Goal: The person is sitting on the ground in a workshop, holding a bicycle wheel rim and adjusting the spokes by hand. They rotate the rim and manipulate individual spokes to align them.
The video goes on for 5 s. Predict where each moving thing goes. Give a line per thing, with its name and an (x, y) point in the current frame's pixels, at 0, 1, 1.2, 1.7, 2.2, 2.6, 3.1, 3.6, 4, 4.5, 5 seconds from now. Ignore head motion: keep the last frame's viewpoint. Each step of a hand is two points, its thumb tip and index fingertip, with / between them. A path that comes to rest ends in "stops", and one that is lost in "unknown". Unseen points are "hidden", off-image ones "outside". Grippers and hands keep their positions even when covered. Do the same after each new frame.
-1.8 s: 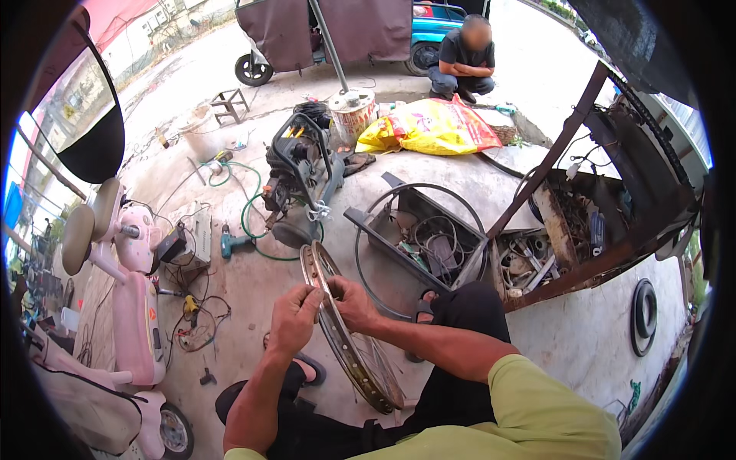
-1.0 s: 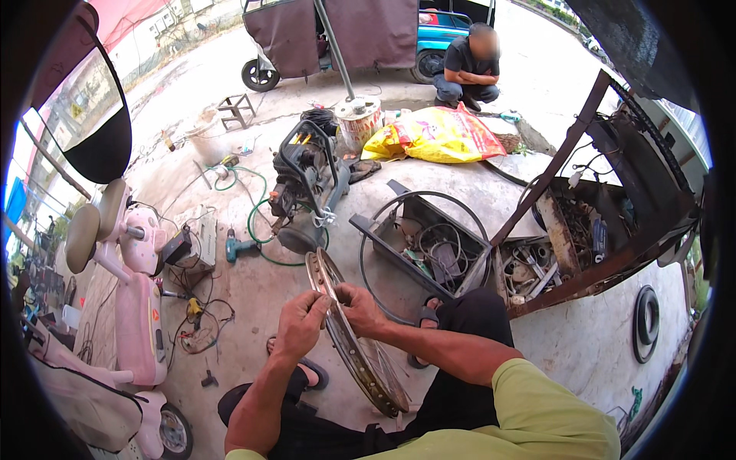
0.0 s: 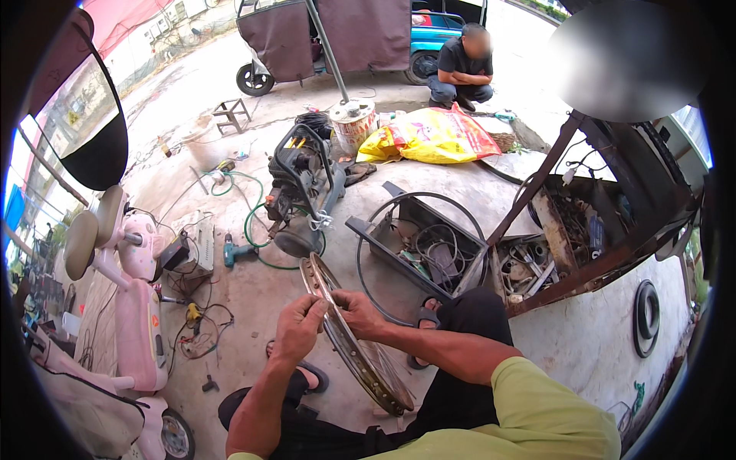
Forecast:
left hand: (324, 303)/(327, 311) (324, 304)/(329, 310) (325, 303)/(330, 310) (325, 304)/(330, 309) (326, 304)/(331, 310) (326, 305)/(331, 311) (325, 304)/(330, 309) (326, 304)/(331, 309) (327, 306)/(332, 310) (314, 304)/(314, 299) (322, 311)/(316, 305)

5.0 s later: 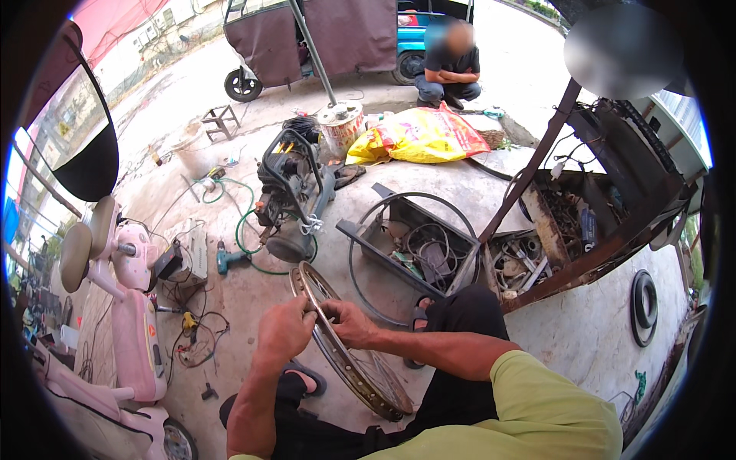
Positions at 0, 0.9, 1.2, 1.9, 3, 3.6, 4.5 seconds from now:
metal spoked bicycle wheel: (351, 342) (334, 346) (332, 347) (338, 341) stops
left hand: (313, 315)/(308, 309) (289, 305)/(292, 302) (241, 295)/(259, 295) (304, 295)/(313, 308) (297, 297)/(303, 311) stops
right hand: (316, 324)/(312, 317) (321, 319)/(315, 313) (324, 322)/(320, 318) (324, 304)/(327, 296) (319, 325)/(315, 318) (314, 326)/(307, 319) (314, 328)/(306, 324)

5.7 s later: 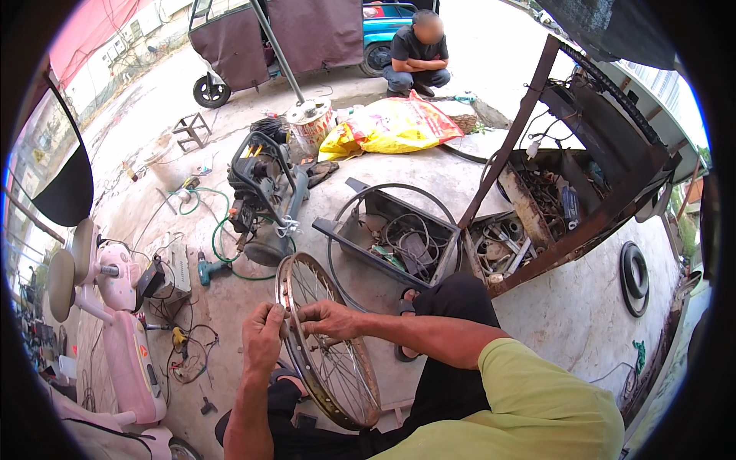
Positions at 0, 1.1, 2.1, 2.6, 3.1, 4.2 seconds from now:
left hand: (277, 307)/(285, 320) (263, 308)/(275, 315) (294, 332)/(290, 323) stops

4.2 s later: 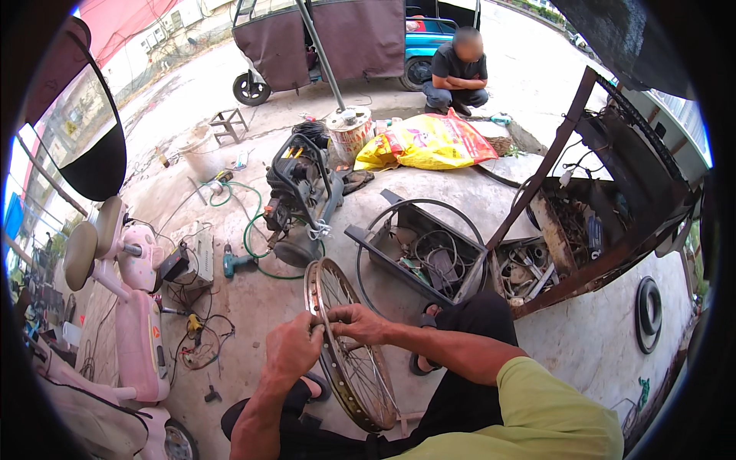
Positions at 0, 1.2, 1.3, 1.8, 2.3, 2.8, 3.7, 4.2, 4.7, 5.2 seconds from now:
left hand: (320, 330)/(314, 323) (297, 303)/(301, 316) (302, 304)/(305, 316) (313, 306)/(314, 317) (314, 307)/(313, 318) (318, 308)/(318, 319) (315, 306)/(317, 316) (317, 308)/(317, 317) (322, 307)/(325, 306) (324, 306)/(323, 309)
right hand: (330, 330)/(318, 326) (333, 337)/(321, 332) (332, 339)/(320, 332) (327, 318)/(328, 310) (329, 317)/(327, 310) (327, 319)/(328, 312) (326, 316)/(327, 311) (327, 319)/(329, 311) (336, 315)/(336, 310) (338, 310)/(337, 307)

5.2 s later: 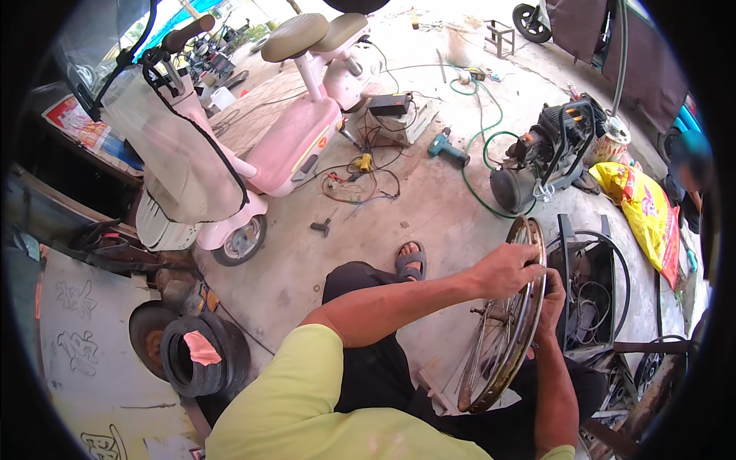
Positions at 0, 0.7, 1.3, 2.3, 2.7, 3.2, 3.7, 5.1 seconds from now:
metal spoked bicycle wheel: (504, 315) (506, 315) (524, 329) (492, 346) (482, 353) (495, 342) (497, 327) (496, 328)
left hand: (540, 269)/(531, 268) (540, 269)/(536, 266) (533, 266)/(524, 273) (548, 246)/(538, 254) (555, 242)/(545, 250) (543, 279)/(535, 278) (530, 274)/(523, 274) (537, 273)/(530, 275)
right hand: (532, 278)/(533, 275) (527, 283)/(530, 275) (522, 274)/(520, 273) (509, 312)/(514, 306) (495, 314)/(501, 309) (507, 319)/(517, 310) (509, 296)/(511, 288) (512, 298)/(515, 292)

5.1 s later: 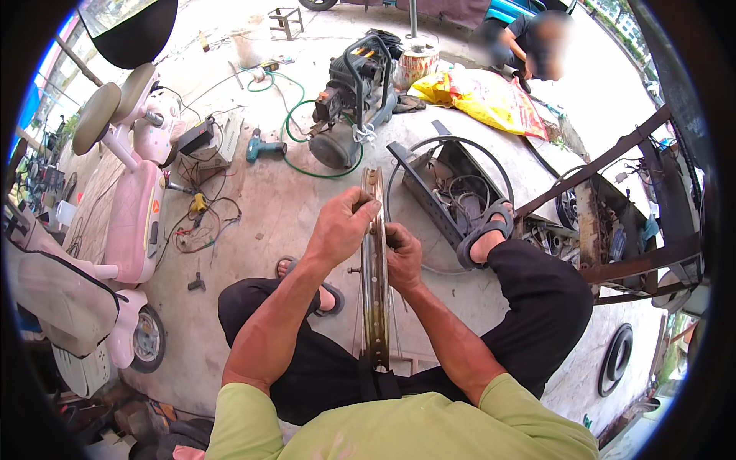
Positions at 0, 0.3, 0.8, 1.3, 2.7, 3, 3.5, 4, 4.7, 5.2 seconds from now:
metal spoked bicycle wheel: (375, 271) (374, 272) (373, 269) (372, 265) (378, 265) (380, 264) (383, 267) (393, 272) stops
left hand: (376, 202)/(372, 208) (373, 202)/(369, 208) (367, 189)/(361, 193) (359, 177)/(352, 181) (363, 178)/(358, 180) (362, 178)/(358, 180) (356, 180)/(352, 182) (369, 224)/(368, 222) (366, 236)/(361, 228) (371, 235)/(368, 226)
right hand: (373, 237)/(372, 231) (371, 236)/(368, 230) (364, 237)/(365, 229) (362, 240)/(359, 231) (359, 236)/(359, 230) (363, 238)/(362, 226) (359, 240)/(350, 234) (368, 240)/(363, 229) (363, 240)/(355, 230) (369, 238)/(368, 230)

